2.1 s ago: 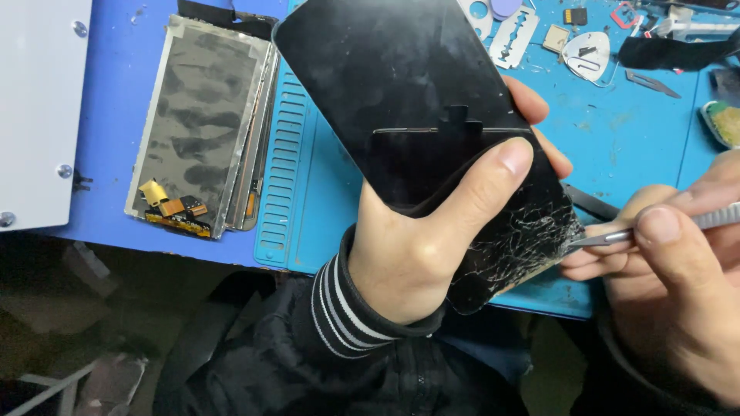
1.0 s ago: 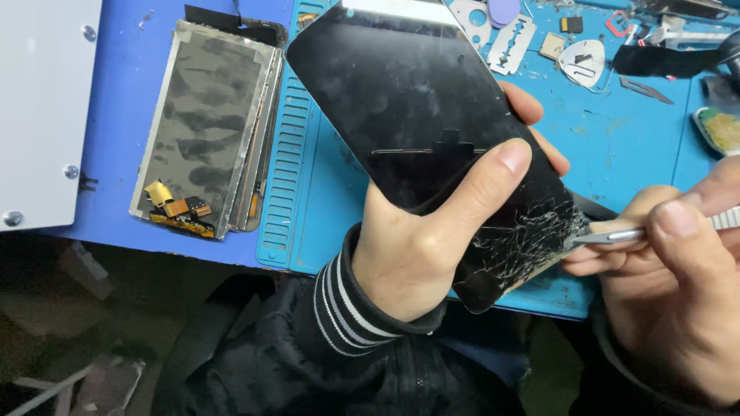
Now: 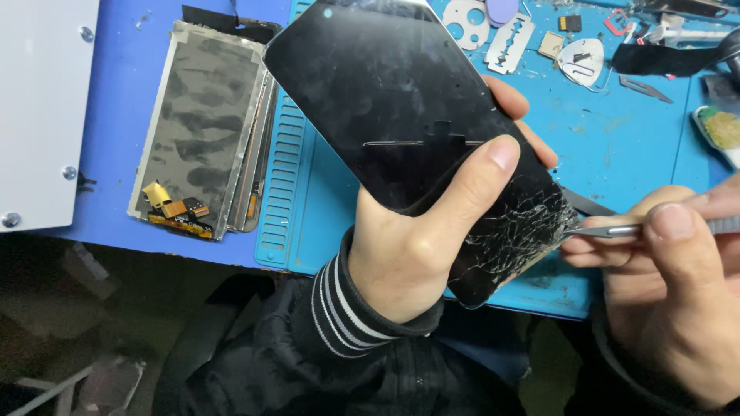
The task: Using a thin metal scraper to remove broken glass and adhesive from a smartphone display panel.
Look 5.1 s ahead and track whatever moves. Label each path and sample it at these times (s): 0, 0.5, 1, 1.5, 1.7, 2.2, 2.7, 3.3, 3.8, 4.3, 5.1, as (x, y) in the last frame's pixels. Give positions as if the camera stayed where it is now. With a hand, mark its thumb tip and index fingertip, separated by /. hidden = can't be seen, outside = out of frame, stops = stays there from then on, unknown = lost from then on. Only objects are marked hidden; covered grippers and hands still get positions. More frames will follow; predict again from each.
cracked black smartphone display panel: (422, 142) (421, 138) (426, 140) (418, 136) (414, 135) (403, 129) (406, 135) (432, 137) (429, 137) (415, 131) (418, 132)
thin metal scalpel: (676, 228) (665, 227) (659, 228) (666, 217) (669, 215) (676, 210) (681, 213) (687, 209) (688, 220) (691, 238) (693, 225)
right hand: (675, 215)/(647, 210) (645, 222)/(667, 191) (634, 231)/(647, 211) (633, 217)/(657, 193) (638, 216)/(659, 196) (637, 212)/(664, 196) (647, 209)/(660, 198) (648, 215)/(659, 196) (666, 219)/(691, 199) (686, 240)/(708, 216) (679, 220)/(712, 201)

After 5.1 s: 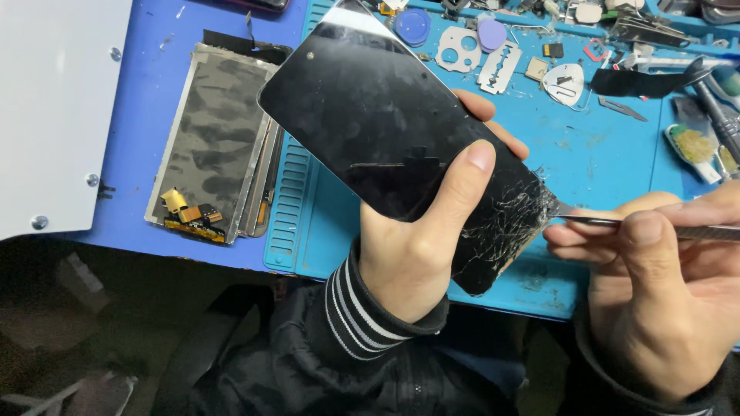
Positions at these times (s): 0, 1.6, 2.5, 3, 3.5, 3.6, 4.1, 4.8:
cracked black smartphone display panel: (407, 146) (427, 158) (429, 151) (452, 163) (443, 181) (447, 180) (413, 168) (415, 153)
thin metal scalpel: (664, 229) (624, 260) (652, 258) (640, 340) (577, 330) (576, 335) (639, 271) (610, 264)
left hand: (491, 159)/(480, 106) (479, 162)/(487, 112) (478, 162)/(502, 106) (516, 165)/(533, 116) (486, 168)/(513, 134) (492, 168)/(517, 130) (442, 153)/(462, 98) (449, 147)/(464, 88)
right hand: (651, 224)/(680, 207) (636, 271)/(597, 237) (690, 267)/(666, 242) (591, 260)/(570, 230) (590, 275)/(564, 247) (591, 280)/(568, 250) (597, 236)/(602, 206) (597, 245)/(587, 230)

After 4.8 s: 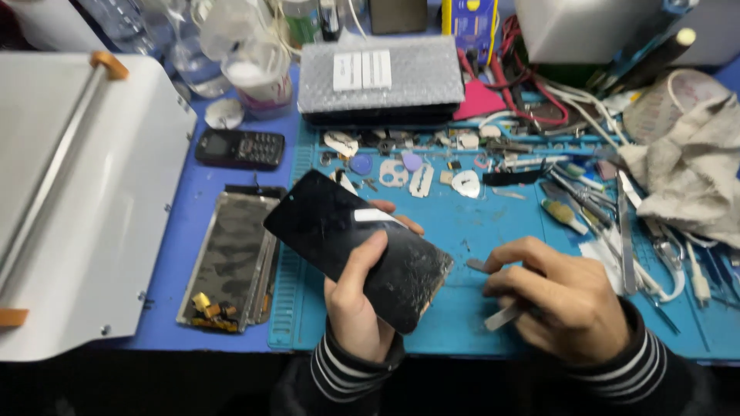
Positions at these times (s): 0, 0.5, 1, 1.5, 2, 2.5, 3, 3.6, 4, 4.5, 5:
cracked black smartphone display panel: (360, 248) (353, 239) (365, 245) (361, 243) (356, 241) (359, 239) (362, 238) (367, 238) (367, 238) (365, 239) (333, 242)
thin metal scalpel: (516, 310) (571, 257) (581, 189) (553, 262) (548, 269) (544, 279) (537, 281) (530, 278) (529, 274) (534, 273) (543, 284)
left hand: (378, 242)/(387, 205) (379, 238)/(387, 198) (394, 248)/(407, 215) (389, 246)/(401, 212) (402, 248)/(404, 220) (411, 248)/(407, 217) (413, 250)/(410, 221) (419, 254)/(414, 223) (419, 255)/(413, 222) (411, 246)/(406, 215) (356, 235)/(354, 195)
right hand: (506, 297)/(493, 287) (593, 252)/(579, 235) (630, 263)/(596, 243) (584, 277)/(557, 248) (555, 274)/(564, 250) (542, 281)/(551, 254) (529, 286)/(538, 262) (521, 285)/(526, 266) (515, 281)/(521, 265) (522, 280)/(527, 266) (471, 263)/(478, 251)

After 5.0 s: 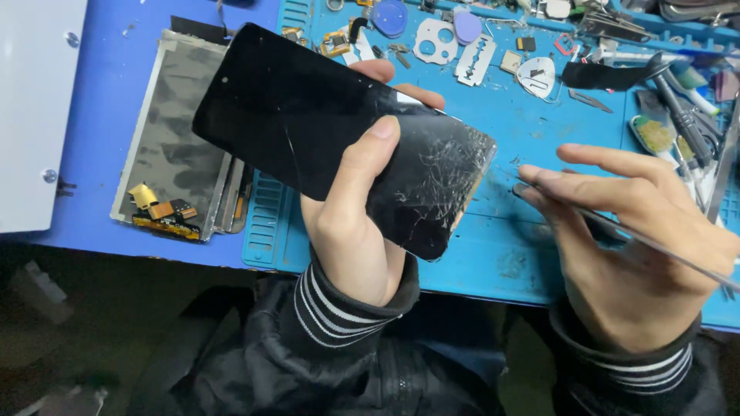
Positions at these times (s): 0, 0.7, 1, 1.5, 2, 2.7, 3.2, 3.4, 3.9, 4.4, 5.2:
cracked black smartphone display panel: (346, 142) (359, 161) (360, 168) (359, 165) (367, 162) (375, 161) (387, 164) (393, 170) (396, 171) (407, 165) (401, 148)
thin metal scalpel: (642, 239) (525, 275) (548, 273) (726, 251) (657, 254) (684, 256) outside outside outside outside (647, 201)
left hand: (388, 134)/(388, 65) (400, 147)/(399, 87) (403, 156)/(398, 97) (403, 151)/(399, 90) (414, 151)/(408, 88) (424, 151)/(422, 86) (438, 161)/(437, 96) (447, 171)/(448, 105) (449, 172)/(450, 110) (465, 170)/(468, 107) (461, 173)/(462, 107)
right hand: (530, 195)/(551, 181) (509, 241)/(517, 231) (503, 232)/(498, 204) (599, 214)/(612, 204) (562, 218)/(566, 201) (578, 210)/(610, 198) (626, 212)/(656, 202) (640, 207)/(681, 188) (673, 202)/(712, 202) (700, 203)/(731, 202) (631, 201)/(674, 172)

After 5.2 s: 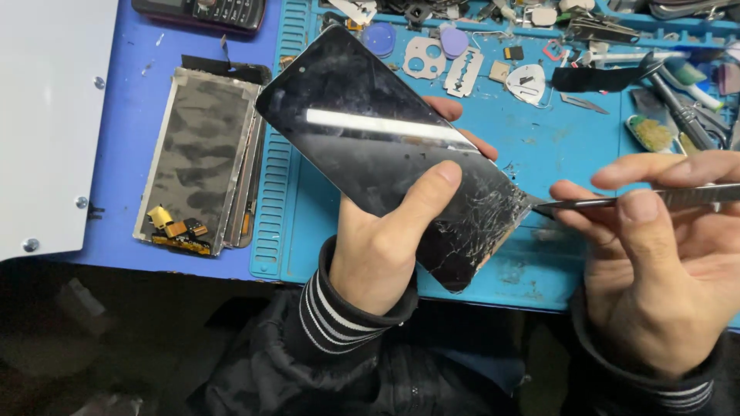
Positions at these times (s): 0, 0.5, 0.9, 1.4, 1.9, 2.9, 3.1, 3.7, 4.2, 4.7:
cracked black smartphone display panel: (393, 158) (384, 156) (379, 154) (388, 158) (383, 156) (371, 148) (366, 149) (378, 151) (390, 159) (388, 158)
thin metal scalpel: (653, 199) (626, 208) (612, 214) (634, 197) (621, 197) (619, 200) (616, 201) (620, 199) (613, 211) (602, 225)
left hand: (453, 180)/(451, 115) (449, 179)/(444, 114) (444, 182)/(447, 132) (450, 179)/(460, 144) (444, 174)/(444, 123) (457, 182)/(439, 109) (459, 183)/(440, 111) (456, 181)/(455, 132) (453, 179)/(438, 115) (446, 178)/(432, 118)
right hand: (637, 200)/(680, 168) (641, 207)/(648, 177) (638, 197)/(617, 211) (664, 207)/(635, 189) (653, 206)/(634, 180) (639, 190)/(613, 197) (633, 192)/(608, 206) (631, 195)/(637, 167) (642, 212)/(595, 201) (640, 228)/(599, 209)

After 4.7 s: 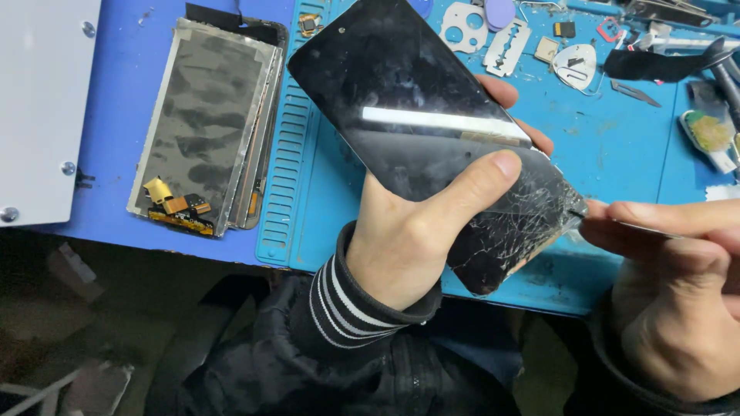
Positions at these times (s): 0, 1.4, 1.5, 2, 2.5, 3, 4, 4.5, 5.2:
cracked black smartphone display panel: (436, 141) (454, 144) (456, 147) (440, 133) (439, 142) (443, 147) (441, 142) (444, 138) (394, 133)
thin metal scalpel: (659, 233) (681, 238) (669, 255) (657, 284) (686, 233) (675, 234) (661, 239) (679, 237) (651, 279)
left hand: (510, 173)/(496, 94) (529, 189)/(528, 112) (528, 189)/(526, 111) (533, 194)/(535, 117) (516, 176)/(507, 92) (519, 179)/(508, 90) (514, 174)/(510, 94) (514, 173)/(504, 92) (455, 136)/(440, 50)
right hand: (714, 245)/(652, 213) outside/(643, 229) (728, 257)/(648, 240) (652, 280)/(610, 237) outside/(692, 220) (734, 236)/(691, 217) (679, 253)/(689, 231) (710, 250)/(685, 220) (566, 224)/(600, 227)

